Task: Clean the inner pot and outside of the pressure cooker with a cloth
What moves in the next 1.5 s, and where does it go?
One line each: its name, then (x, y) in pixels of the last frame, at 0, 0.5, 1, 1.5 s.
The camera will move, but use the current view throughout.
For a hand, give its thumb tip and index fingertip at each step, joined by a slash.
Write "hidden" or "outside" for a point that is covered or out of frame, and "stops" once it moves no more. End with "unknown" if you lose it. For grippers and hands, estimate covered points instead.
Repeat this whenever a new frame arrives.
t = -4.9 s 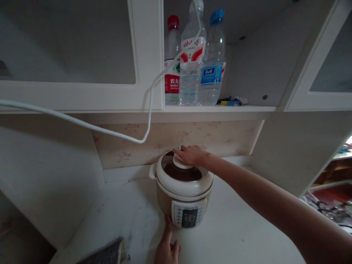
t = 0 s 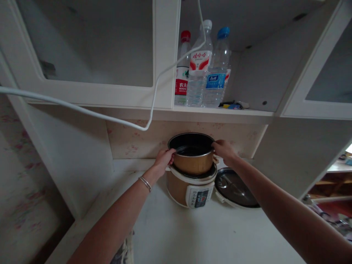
black and gold inner pot: (192, 153) (148, 147) (128, 181) (131, 189)
left hand: (177, 149)/(174, 154) (122, 148)/(115, 150) (102, 185)/(98, 186) (109, 188)/(107, 188)

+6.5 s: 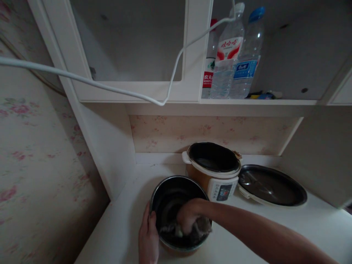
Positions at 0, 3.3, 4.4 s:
black and gold inner pot: (180, 213) (185, 217) (186, 218)
gray patterned cloth: (187, 230) (173, 210) (188, 235)
right hand: (186, 235)/(184, 229) (165, 206)/(163, 202) (171, 229)/(171, 227)

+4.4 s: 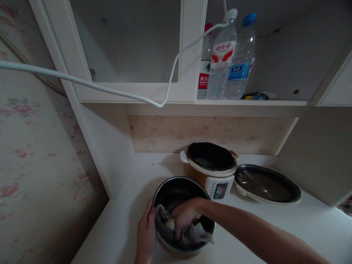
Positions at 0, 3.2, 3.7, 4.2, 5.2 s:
black and gold inner pot: (183, 215) (170, 193) (170, 192) (168, 192) (164, 188)
gray patterned cloth: (184, 231) (201, 209) (200, 209) (200, 207) (195, 203)
left hand: (152, 207)/(155, 199) (166, 226)/(171, 215) (158, 209)/(159, 205) (148, 202)/(151, 193) (148, 201)/(149, 196)
right hand: (168, 226)/(168, 223) (193, 220)/(190, 213) stops

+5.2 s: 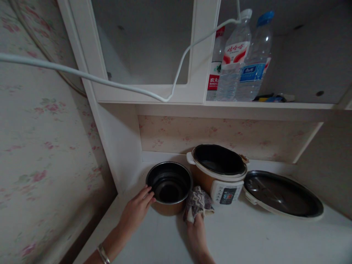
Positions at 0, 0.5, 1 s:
left hand: (154, 198)/(155, 193) (149, 193)/(153, 187) (161, 208)/(168, 201)

